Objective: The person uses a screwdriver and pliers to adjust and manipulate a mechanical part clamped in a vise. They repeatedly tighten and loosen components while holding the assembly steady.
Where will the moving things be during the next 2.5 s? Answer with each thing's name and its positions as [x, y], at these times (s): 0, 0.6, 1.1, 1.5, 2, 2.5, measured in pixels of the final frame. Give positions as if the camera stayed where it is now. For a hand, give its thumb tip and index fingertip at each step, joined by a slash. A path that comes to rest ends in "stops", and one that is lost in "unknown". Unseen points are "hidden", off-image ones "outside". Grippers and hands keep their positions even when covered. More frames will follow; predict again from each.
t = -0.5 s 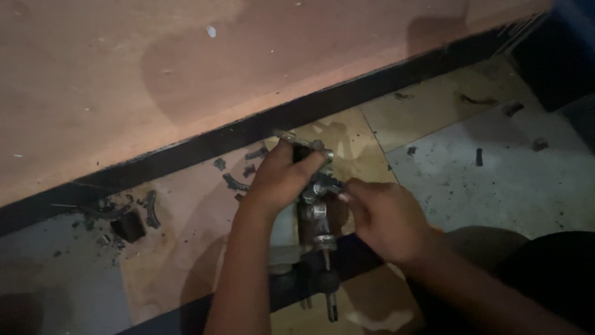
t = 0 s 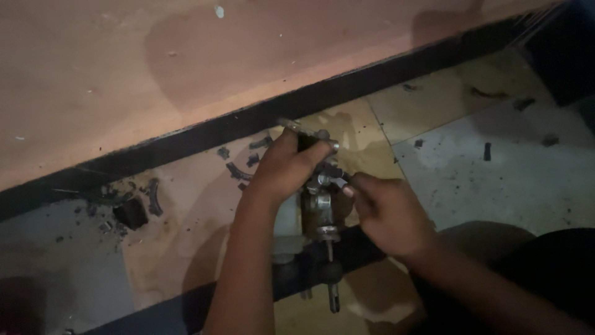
left hand: [328, 145]/[312, 138] [337, 149]/[309, 145] [339, 153]/[309, 141] [340, 148]/[306, 136] [332, 144]/[307, 130] [334, 144]/[307, 128]
right hand: [351, 194]/[350, 197] [348, 190]/[355, 186] [359, 190]/[359, 183] [360, 200]/[361, 187] [355, 199]/[356, 187] [359, 206]/[348, 189]

